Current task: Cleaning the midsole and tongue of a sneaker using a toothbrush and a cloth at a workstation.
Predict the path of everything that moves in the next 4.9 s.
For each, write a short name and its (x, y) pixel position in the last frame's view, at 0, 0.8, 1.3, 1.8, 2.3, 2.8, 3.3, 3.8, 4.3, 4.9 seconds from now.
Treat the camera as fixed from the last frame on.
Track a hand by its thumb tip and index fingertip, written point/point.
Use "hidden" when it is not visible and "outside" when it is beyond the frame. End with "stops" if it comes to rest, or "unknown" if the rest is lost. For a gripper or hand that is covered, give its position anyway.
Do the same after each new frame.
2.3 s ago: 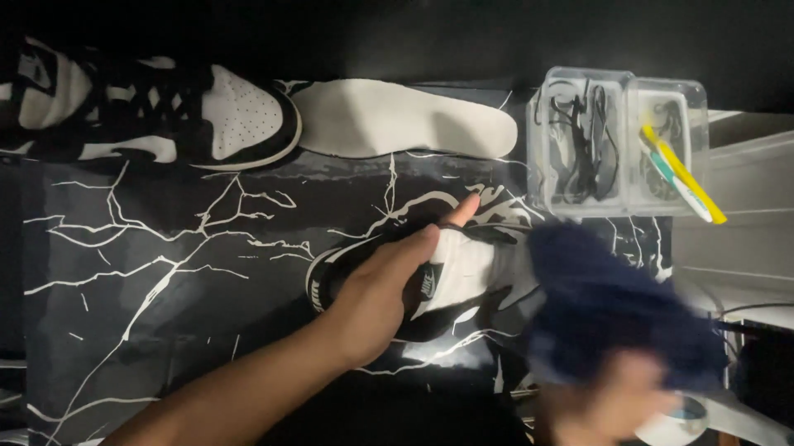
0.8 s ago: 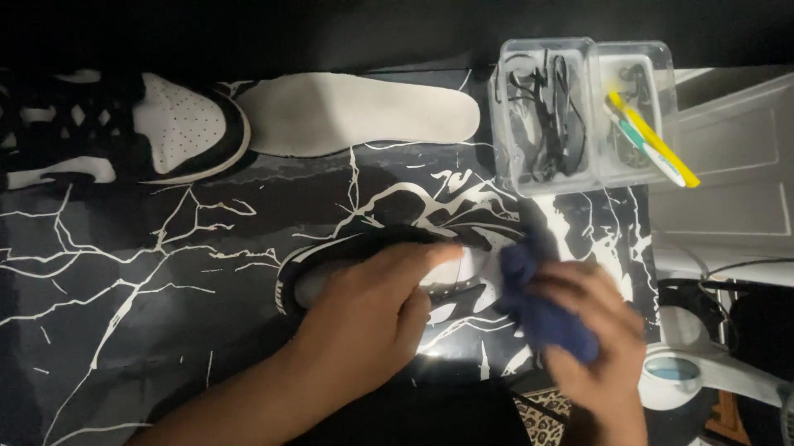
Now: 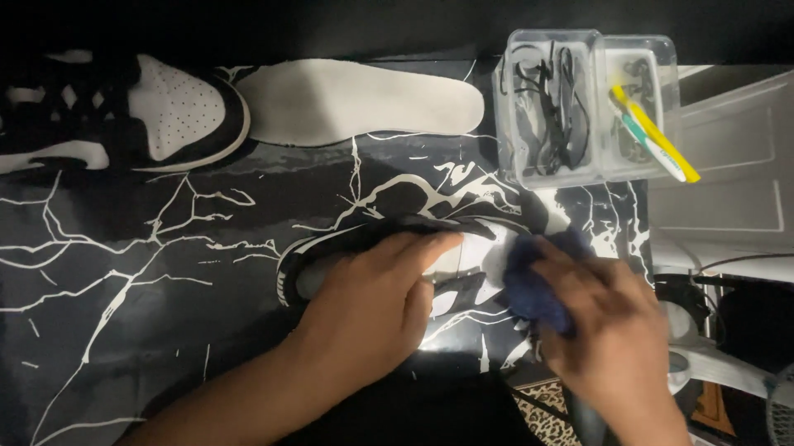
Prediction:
unlaced black and white sneaker: (416, 266) (423, 260) (424, 262) (421, 261) (422, 260) (398, 248) stops
dark blue cloth: (540, 282) (525, 255) (561, 284) (534, 270) (603, 251) (585, 246) (603, 242) stops
white and green toothbrush: (651, 144) (651, 144) (651, 144) (651, 144) (651, 144) (651, 144) (657, 136) (654, 122) (668, 82) (637, 96)
left hand: (422, 286)/(460, 234) (421, 238)/(428, 180) (433, 238)/(433, 184) (447, 290)/(430, 160) (436, 270)/(433, 168) (389, 243)/(391, 157) (392, 239)/(401, 157) (391, 245)/(406, 164) stops
right hand: (551, 318)/(538, 261) (526, 304)/(515, 246) (557, 319)/(548, 268) (537, 317)/(520, 266) (605, 299)/(600, 241) (581, 270)/(604, 223) (663, 175)/(683, 165) (674, 143)/(675, 140) (718, 108)/(722, 122) (677, 104)/(674, 93)

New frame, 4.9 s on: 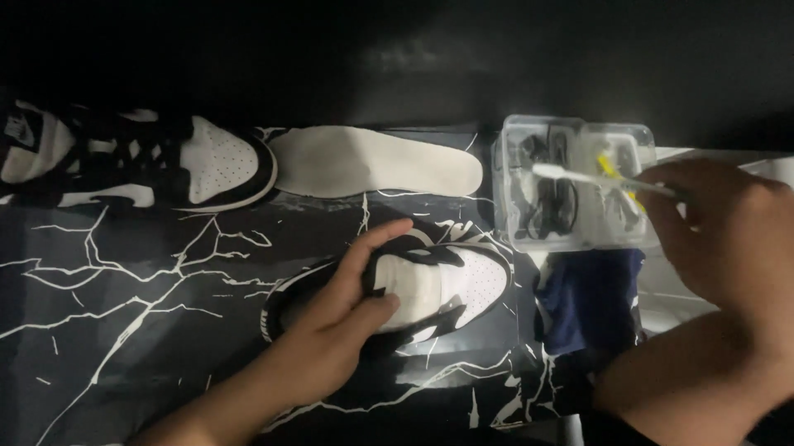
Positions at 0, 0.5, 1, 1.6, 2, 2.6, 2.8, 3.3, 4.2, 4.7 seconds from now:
unlaced black and white sneaker: (392, 295) (398, 299) (393, 304) (380, 305) (384, 308) (381, 302) (377, 301) (385, 298) stops
white and green toothbrush: (608, 182) (593, 233) (615, 187) (423, 326) (421, 330) (437, 320) (435, 319) (423, 299) (438, 293) (451, 313)
left hand: (388, 297)/(410, 227) (390, 299)/(408, 227) (389, 271)/(407, 223) (370, 279)/(390, 221) (374, 283)/(399, 228) (377, 280)/(403, 231) (374, 278)/(403, 233) (380, 315)/(402, 223) (388, 325)/(404, 225) (373, 305)/(395, 213)
right hand: (645, 190)/(642, 180) (623, 225)/(615, 226) (663, 227)/(651, 226) (451, 342)/(443, 355) (445, 344)/(433, 349) (453, 344)/(443, 343) (454, 343)/(448, 348) (447, 336)/(443, 357) (455, 333)/(449, 322) (469, 342)/(461, 338)

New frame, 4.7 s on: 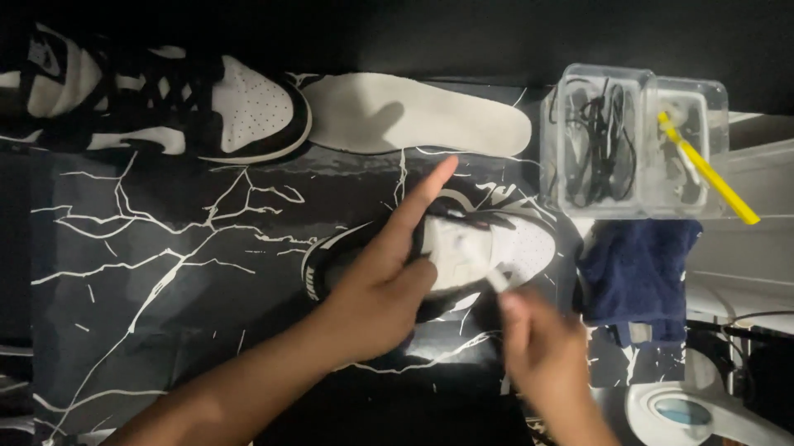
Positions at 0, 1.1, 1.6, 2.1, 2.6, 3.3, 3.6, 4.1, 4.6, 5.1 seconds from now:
white and green toothbrush: (496, 278) (700, 206) (695, 207) (655, 218) (624, 180) (496, 284) (474, 300) (530, 265) (515, 265) (504, 275)
left hand: (423, 263)/(450, 164) (479, 284)/(446, 156) (481, 293)/(451, 155) (471, 285)/(448, 154) (468, 279)/(448, 154) (439, 227)/(439, 154) (440, 223)/(443, 154) (436, 215)/(445, 153) stops
right hand: (509, 308)/(500, 305) (727, 235)/(733, 236) (718, 217)/(736, 222) (698, 240)/(704, 239) (665, 204)/(658, 211) (510, 314)/(511, 311) (495, 322)/(497, 311) (561, 282)/(553, 280) (555, 277)/(542, 273) (539, 276)/(537, 274)

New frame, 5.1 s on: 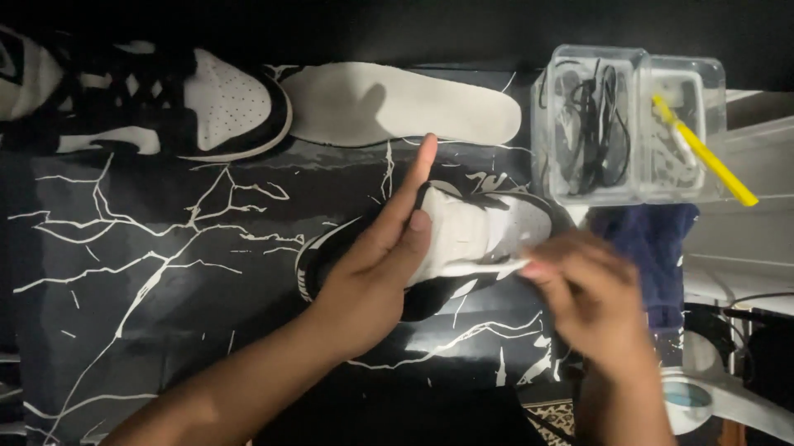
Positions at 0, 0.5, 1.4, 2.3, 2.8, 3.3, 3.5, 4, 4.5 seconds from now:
white and green toothbrush: (496, 268) (512, 256) (488, 262) (483, 225) (487, 226) (476, 261) (505, 237) (474, 254) (493, 240)
left hand: (422, 212)/(428, 144) (423, 213)/(429, 143) (424, 214)/(441, 149) (422, 221)/(441, 155) (439, 241)/(452, 171) (446, 242)/(451, 170) (443, 235)/(451, 169) (446, 239)/(462, 175) (452, 246)/(463, 181)
right hand: (532, 269)/(529, 266) (545, 260)/(541, 263) (515, 268)/(505, 266) (498, 271)/(504, 262) (500, 280)/(499, 281) (493, 297)/(498, 293) (514, 283)/(507, 283) (485, 289)/(473, 297) (504, 276)/(508, 312)

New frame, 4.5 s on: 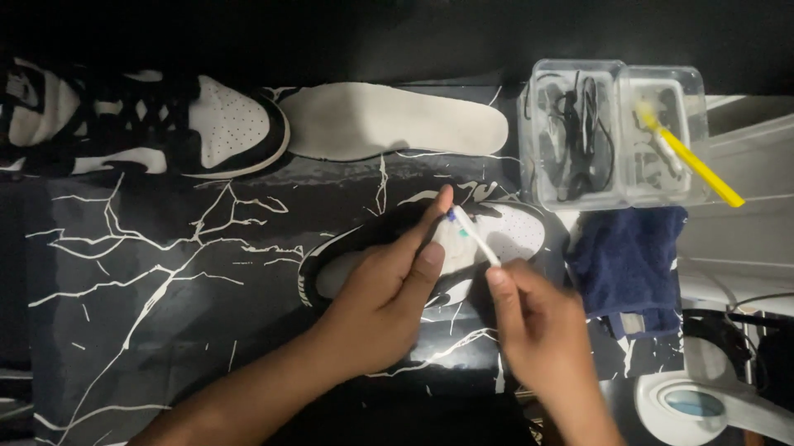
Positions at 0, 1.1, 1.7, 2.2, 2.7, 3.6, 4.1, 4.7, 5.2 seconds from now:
white and green toothbrush: (480, 244) (478, 244) (481, 253) (489, 262) (496, 276) (492, 277) (452, 285) (490, 255) (490, 247)
left hand: (436, 249)/(447, 188) (435, 249)/(457, 195) (432, 235)/(454, 187) (437, 237)/(455, 185) (428, 228)/(456, 186) (433, 230)/(462, 190) (425, 227)/(458, 185) (418, 224)/(458, 188) (419, 223)/(457, 191)
right hand: (491, 279)/(497, 315) (481, 281)/(478, 295) (510, 279)/(479, 300) (500, 298)/(487, 331) (519, 310)/(510, 334) (521, 277)/(524, 289) (505, 274)/(494, 293) (514, 264)/(509, 271) (519, 261)/(511, 270)

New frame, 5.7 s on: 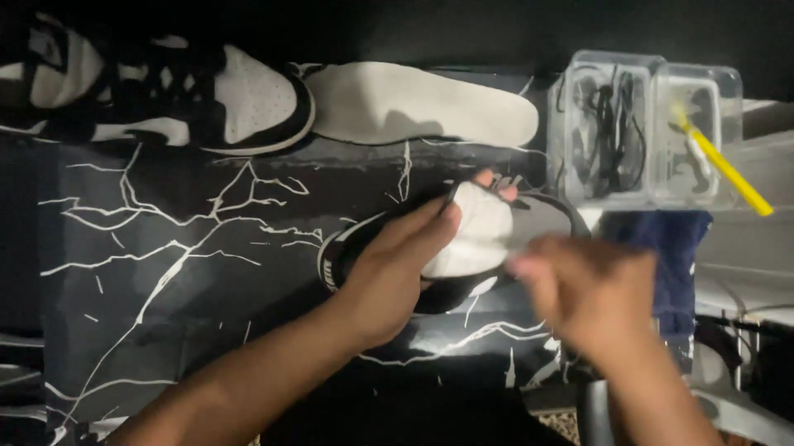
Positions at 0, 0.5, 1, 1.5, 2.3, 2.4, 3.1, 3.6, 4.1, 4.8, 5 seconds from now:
unlaced black and white sneaker: (454, 247) (444, 254) (444, 253) (449, 253) (453, 251) (454, 249) (461, 253) (461, 253) (467, 252) stops
white and green toothbrush: (484, 258) (466, 286) (487, 251) (488, 256) (508, 220) (490, 222) (476, 236) (507, 223) (616, 203) (701, 193) (703, 196)
left hand: (456, 214)/(491, 188) (452, 213)/(491, 187) (449, 213)/(494, 190) (444, 206)/(494, 195) (455, 220)/(484, 230) (456, 219)/(494, 190) (462, 222)/(503, 201) (461, 224)/(499, 205) (470, 224)/(501, 192) (502, 262)/(487, 179) (501, 267)/(485, 177)
right hand: (514, 264)/(531, 266) (513, 275)/(511, 279) (544, 260)/(526, 267) (529, 267)/(528, 268) (534, 255)/(528, 266) (516, 260)/(513, 272) (501, 273)/(494, 266) (524, 260)/(522, 270) (627, 249)/(627, 247) (736, 229)/(726, 228) (730, 231)/(744, 230)

